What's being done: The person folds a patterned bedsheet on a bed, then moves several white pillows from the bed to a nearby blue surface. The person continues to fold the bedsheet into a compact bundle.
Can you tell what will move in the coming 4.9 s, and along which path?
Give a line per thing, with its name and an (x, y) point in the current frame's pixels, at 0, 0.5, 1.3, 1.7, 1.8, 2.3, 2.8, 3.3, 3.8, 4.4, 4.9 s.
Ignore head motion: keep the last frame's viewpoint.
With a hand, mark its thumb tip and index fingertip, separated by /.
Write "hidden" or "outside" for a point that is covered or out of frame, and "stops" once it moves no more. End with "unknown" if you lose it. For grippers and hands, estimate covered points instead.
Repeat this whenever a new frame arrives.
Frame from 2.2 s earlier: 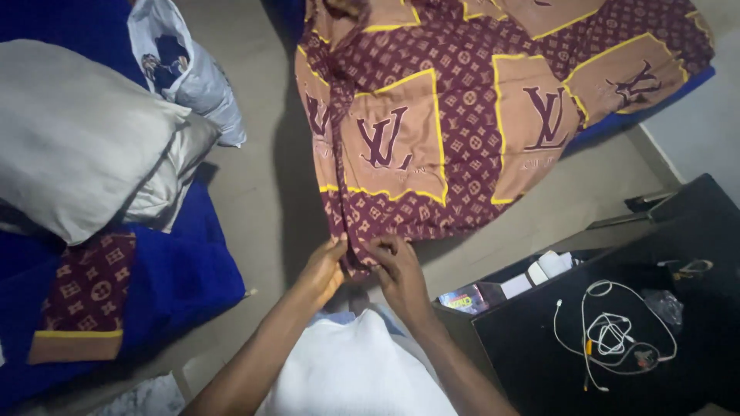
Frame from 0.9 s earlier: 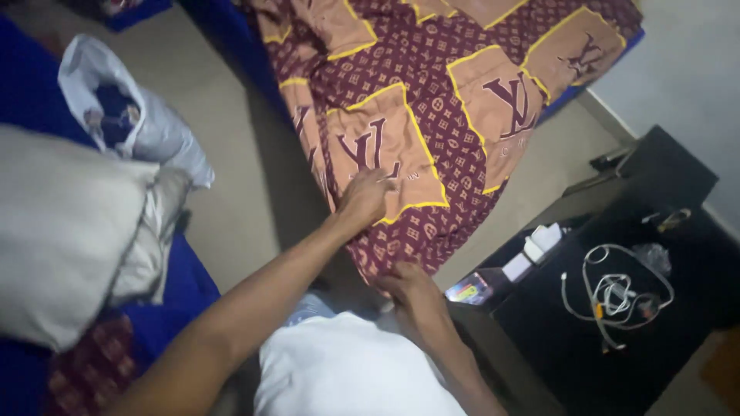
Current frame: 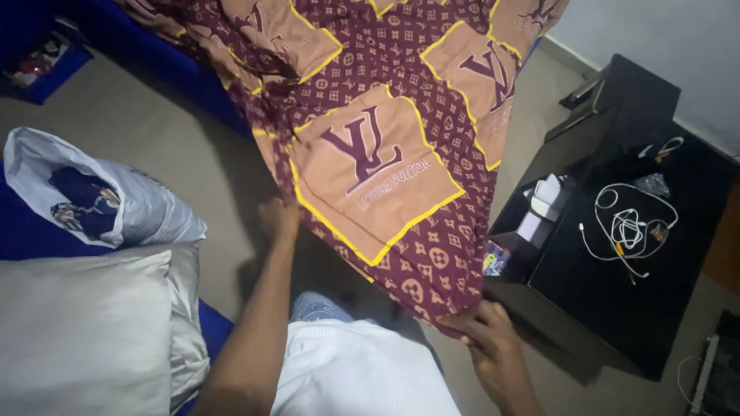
maroon and tan patterned bedsheet: (387, 104) (387, 109) (401, 97) (388, 72) (376, 64) (340, 34) (345, 49) (334, 49) (316, 18) (328, 45) (340, 58)
left hand: (291, 189)/(285, 201) (311, 186)/(299, 167) (334, 150)/(329, 134) (353, 161)/(352, 153) (344, 159)/(343, 159) (282, 118)/(271, 98) (275, 76)/(274, 78) (274, 110)/(265, 106) outside (252, 117)/(254, 120) (239, 112)/(230, 107)
right hand: (462, 338)/(444, 315) (458, 346)/(442, 322) (413, 268)/(426, 239) (352, 187)/(354, 163) (365, 194)/(358, 177) (334, 204)/(327, 178) (362, 210)/(358, 183) (365, 216)/(362, 191) (377, 204)/(374, 183) (390, 237)/(391, 212) (410, 258)/(408, 240)

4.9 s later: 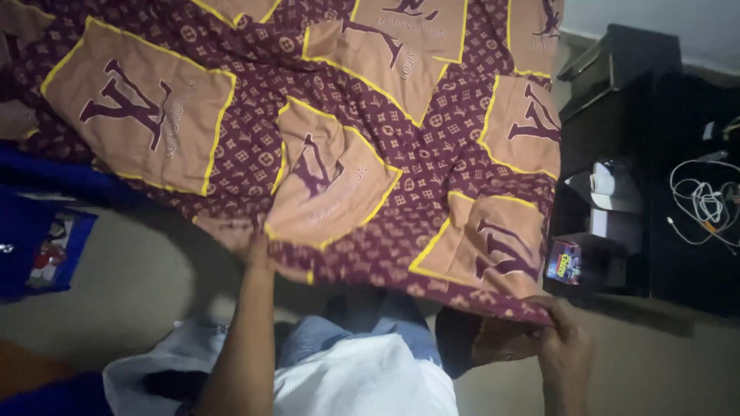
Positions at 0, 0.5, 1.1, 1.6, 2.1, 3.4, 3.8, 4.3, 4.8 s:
maroon and tan patterned bedsheet: (364, 139) (374, 127) (381, 118) (375, 114) outside (401, 142) (372, 130) (332, 100) (308, 77)
left hand: (269, 220)/(255, 216) (286, 154)/(280, 151) (256, 207)/(249, 203) (286, 176)/(284, 169) (297, 7)/outside (326, 223)/(320, 204) (299, 204)/(312, 208) (249, 128)/(277, 120) (277, 124)/(305, 124)
right hand: (544, 323)/(532, 306) (548, 262)/(543, 244) (529, 318)/(518, 301) (527, 251)/(534, 245) outside (387, 276)/(401, 243) (344, 242)/(339, 224) (355, 221)/(350, 204) (376, 206)/(375, 201)

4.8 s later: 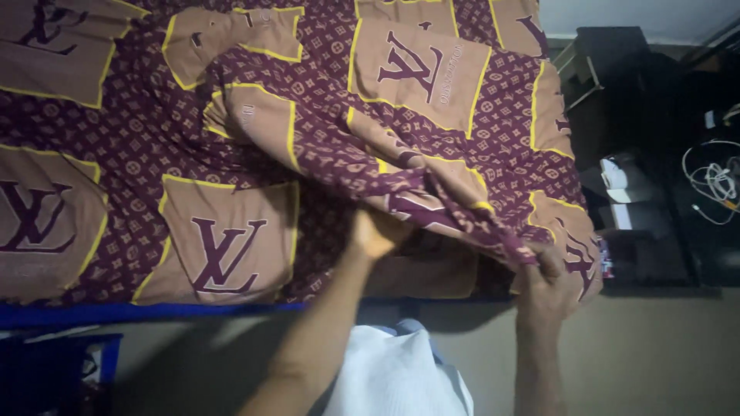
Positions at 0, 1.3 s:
maroon and tan patterned bedsheet: (399, 139) (362, 147)
left hand: (364, 188)/(392, 180) (130, 220)/(136, 219)
right hand: (520, 253)/(518, 249) (510, 270)/(503, 269)

